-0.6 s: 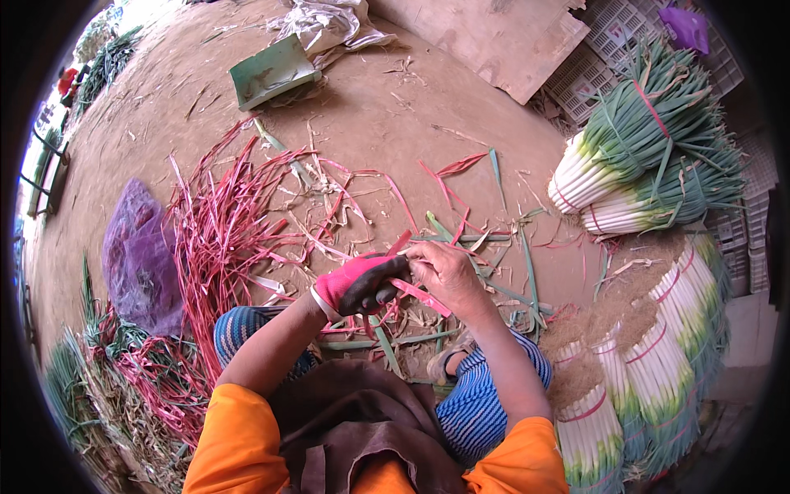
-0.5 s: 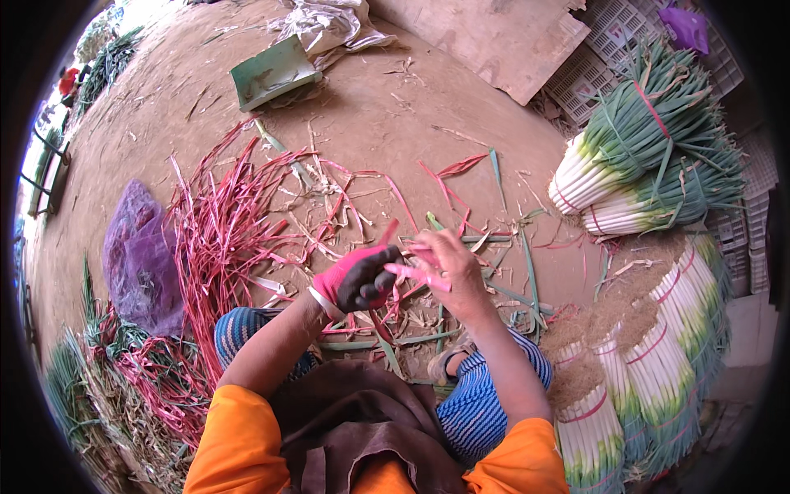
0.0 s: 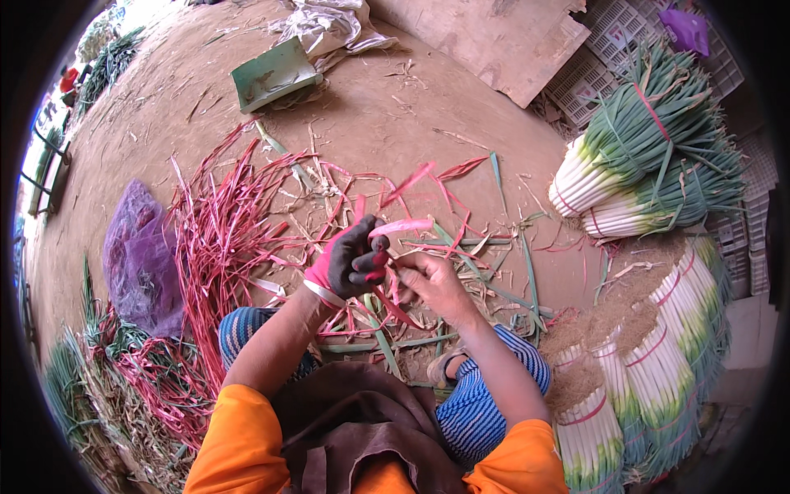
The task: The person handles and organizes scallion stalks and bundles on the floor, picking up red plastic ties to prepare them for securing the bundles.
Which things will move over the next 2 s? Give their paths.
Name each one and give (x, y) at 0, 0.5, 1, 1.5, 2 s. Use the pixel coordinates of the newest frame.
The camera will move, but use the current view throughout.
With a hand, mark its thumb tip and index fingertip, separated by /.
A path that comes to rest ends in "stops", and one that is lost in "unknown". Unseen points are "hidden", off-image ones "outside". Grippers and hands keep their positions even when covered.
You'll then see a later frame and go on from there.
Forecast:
bunch of red plastic ties: (363, 253) (324, 225) (281, 208) (317, 222) (343, 233)
single red plastic tie: (393, 258) (409, 241) (483, 206) hidden hidden
left hand: (362, 216)/(372, 227) (322, 195)/(333, 201) (275, 180)/(286, 185) (309, 191)/(322, 198) (339, 206)/(352, 214)
right hand: (404, 268)/(398, 263) (446, 252)/(446, 245) (512, 218)/(512, 211) (473, 227)/(473, 209) (386, 287)/(381, 286)

